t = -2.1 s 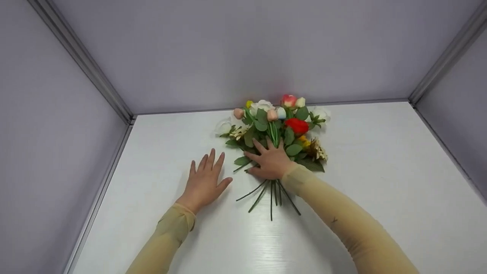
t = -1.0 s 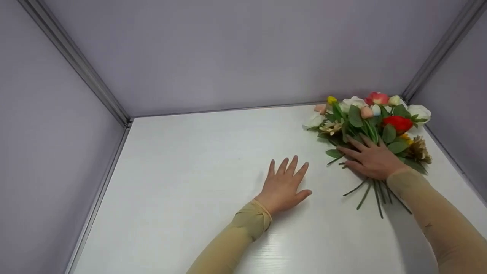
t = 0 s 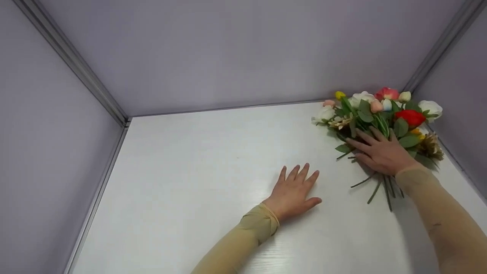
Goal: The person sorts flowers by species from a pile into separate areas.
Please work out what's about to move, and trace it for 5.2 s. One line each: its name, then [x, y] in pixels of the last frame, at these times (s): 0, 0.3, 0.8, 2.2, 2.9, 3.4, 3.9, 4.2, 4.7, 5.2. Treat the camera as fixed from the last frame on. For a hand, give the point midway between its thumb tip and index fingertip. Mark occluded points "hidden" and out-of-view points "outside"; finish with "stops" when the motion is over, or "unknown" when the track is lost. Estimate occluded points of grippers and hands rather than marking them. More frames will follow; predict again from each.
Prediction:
peach pink tulip: [384, 129] [384, 129] [389, 141] [288, 142] [264, 141] [264, 141] [182, 149] [153, 156] [149, 156] [148, 157]
right hand: [351, 146] [383, 134] [394, 178] [297, 176] [271, 183] [267, 184] [247, 181] [233, 190] unknown

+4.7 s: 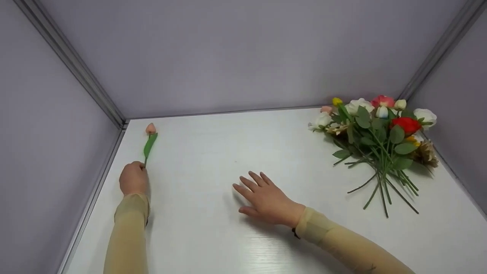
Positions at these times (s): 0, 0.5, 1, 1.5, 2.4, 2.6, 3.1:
white rose with leaves: [369, 128] [369, 128] [369, 128] [369, 128] [378, 133] [377, 133] [382, 121]
left hand: [146, 166] [146, 165] [198, 155] [284, 190] [294, 195] unknown

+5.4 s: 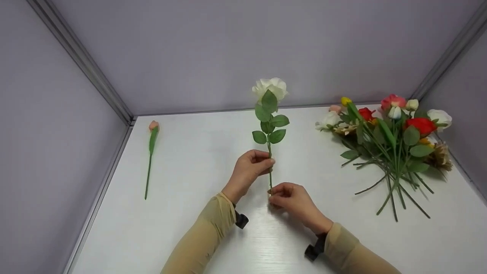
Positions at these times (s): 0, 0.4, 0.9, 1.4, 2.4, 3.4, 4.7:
white rose with leaves: [269, 139] [268, 141] [234, 137] [189, 144] stops
left hand: [273, 158] [271, 159] [235, 151] [192, 152] [191, 155] [268, 163] [342, 220]
right hand: [269, 194] [267, 196] [253, 184] [236, 179] [242, 184] [350, 151] [398, 174]

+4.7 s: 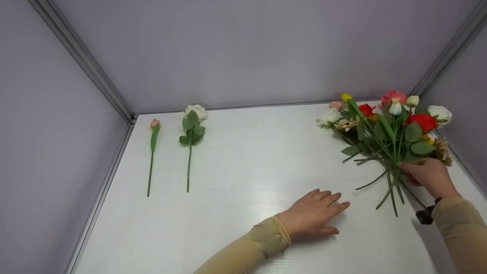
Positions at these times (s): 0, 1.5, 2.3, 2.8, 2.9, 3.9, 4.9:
red rose with leaves: [410, 148] [351, 135] [294, 134] [290, 134] [290, 134] [216, 131] [196, 142]
left hand: [343, 216] [321, 187] [296, 184] [290, 185] [289, 185] [210, 164] [190, 168]
right hand: [398, 170] [345, 143] [296, 149] [287, 156] [286, 156] [252, 160] unknown

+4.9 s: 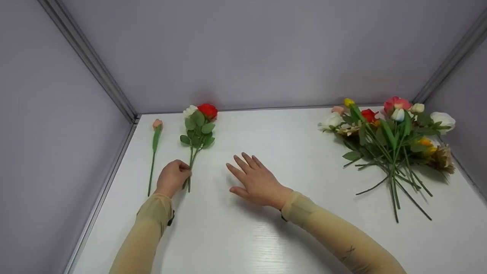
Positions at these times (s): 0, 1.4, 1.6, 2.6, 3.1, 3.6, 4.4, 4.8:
cream white tulip: [404, 135] [404, 135] [404, 135] [404, 135] [404, 135] [402, 138] [400, 133] [328, 127]
left hand: [191, 169] [193, 170] [195, 172] [276, 173] [348, 201] unknown

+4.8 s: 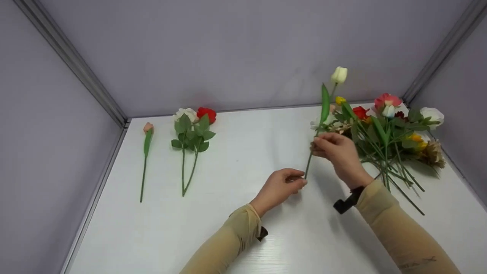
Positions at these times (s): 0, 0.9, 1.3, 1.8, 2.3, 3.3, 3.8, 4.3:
cream white tulip: [320, 127] [290, 139] [288, 141] [280, 144] [235, 140] [138, 161] [146, 155] [146, 154]
left hand: [306, 176] [285, 184] [284, 172] [280, 169] [230, 164] [144, 173] [147, 168] [147, 167]
right hand: [316, 137] [288, 140] [286, 143] [279, 146] [259, 155] [226, 182] [229, 183] [236, 180]

